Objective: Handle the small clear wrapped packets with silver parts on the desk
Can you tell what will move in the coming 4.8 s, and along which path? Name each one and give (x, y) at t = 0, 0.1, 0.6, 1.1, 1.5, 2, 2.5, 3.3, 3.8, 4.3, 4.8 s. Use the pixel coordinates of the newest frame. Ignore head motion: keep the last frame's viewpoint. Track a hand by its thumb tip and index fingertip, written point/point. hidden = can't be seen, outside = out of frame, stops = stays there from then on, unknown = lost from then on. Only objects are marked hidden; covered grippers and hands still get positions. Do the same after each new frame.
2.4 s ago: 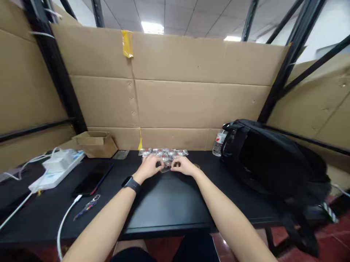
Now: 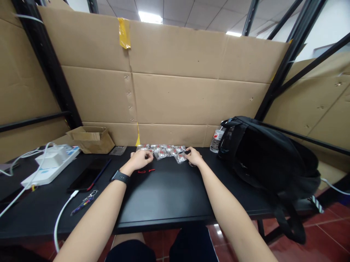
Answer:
round silver metal disc: hidden hidden (191, 163) (190, 164) (188, 159) (168, 156) (166, 156) (167, 162) (168, 165) stops
round silver metal disc: hidden hidden hidden hidden hidden (193, 163) (193, 163) (193, 163) (190, 163) (187, 167) (181, 168)
small red plastic piece: (151, 170) (151, 170) (156, 164) (160, 158) (162, 157) (163, 156) (164, 156) (166, 161) (169, 164) stops
small red plastic piece: (142, 172) (142, 172) hidden hidden hidden hidden hidden hidden (144, 171) (154, 166) (163, 161)
left hand: (152, 159)/(152, 160) (153, 166)/(152, 166) (159, 163)/(159, 163) (162, 160)/(162, 161) (164, 160)/(163, 161) (164, 156)/(164, 157) (165, 157)/(164, 158) (165, 162)/(166, 159) (142, 173)/(144, 169) (158, 165)/(157, 166) (166, 162)/(165, 162)

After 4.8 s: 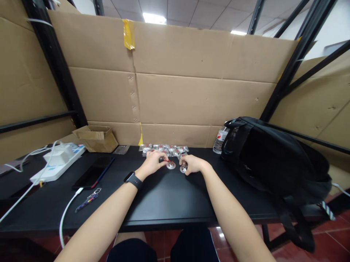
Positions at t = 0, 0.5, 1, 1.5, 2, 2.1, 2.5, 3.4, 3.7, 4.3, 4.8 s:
round silver metal disc: (183, 168) (170, 154) (169, 154) (167, 153) (167, 154) (167, 158) (165, 166) (162, 172) (162, 174) (164, 159) (165, 156)
small red plastic piece: (166, 161) (166, 155) (167, 155) (167, 153) (167, 154) (167, 157) (165, 165) (162, 170) (161, 172) (162, 158) hidden
left hand: (168, 163)/(168, 162) (167, 154)/(167, 155) (166, 156)/(168, 156) (166, 155)/(167, 156) (165, 154)/(168, 153) (165, 155)/(169, 155) (163, 160)/(163, 159) (163, 160)/(165, 159) (163, 172)/(164, 174) (162, 159)/(165, 157) (166, 156)/(167, 154)
right hand: (187, 175)/(181, 166) (170, 161)/(170, 151) (168, 161)/(169, 152) (167, 158)/(170, 154) (168, 155)/(170, 160) (168, 157)/(169, 161) (167, 162)/(168, 166) (173, 166)/(172, 165) (172, 167)/(171, 167) (174, 169)/(174, 170) (175, 167)/(176, 168)

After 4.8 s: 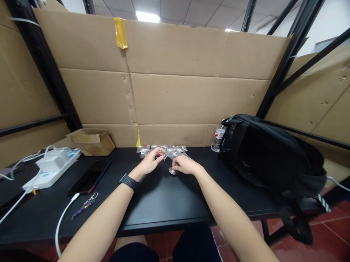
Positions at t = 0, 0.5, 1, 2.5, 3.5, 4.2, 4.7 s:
round silver metal disc: (173, 171) (169, 156) (172, 150) (181, 162) (174, 168) (172, 167) (171, 163)
left hand: (164, 156)/(165, 153) (168, 154)/(165, 150) (165, 153)/(163, 150) (158, 178)/(174, 172) (170, 185)/(176, 177) (166, 180)/(174, 172) (165, 184)/(174, 174)
right hand: (173, 167)/(174, 168) (168, 152)/(169, 153) (170, 153)/(171, 146) (179, 172)/(179, 165) (176, 172)/(174, 167) (175, 168)/(174, 167) (172, 165)/(173, 161)

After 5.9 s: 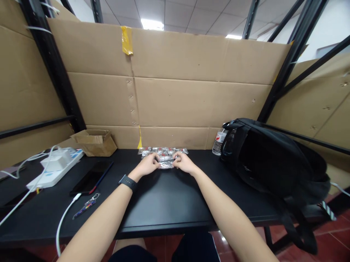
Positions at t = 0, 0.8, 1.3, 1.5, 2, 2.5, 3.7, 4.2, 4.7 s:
clear plastic packet: (166, 164) (158, 167) (151, 162) stops
left hand: (159, 165)/(160, 162) (155, 161)/(154, 164) (139, 156)/(136, 155) (136, 159)/(134, 155) (137, 160)/(134, 155) (136, 162)/(134, 156) (136, 161)/(133, 155) (135, 161)/(135, 155) (171, 168)/(174, 163)
right hand: (173, 165)/(172, 160) (168, 162)/(168, 162) (191, 156)/(194, 153) (195, 156)/(195, 154) (194, 158)/(198, 154) (195, 158)/(199, 154) (195, 157)/(198, 153) (185, 167)/(178, 162) (178, 163)/(174, 162)

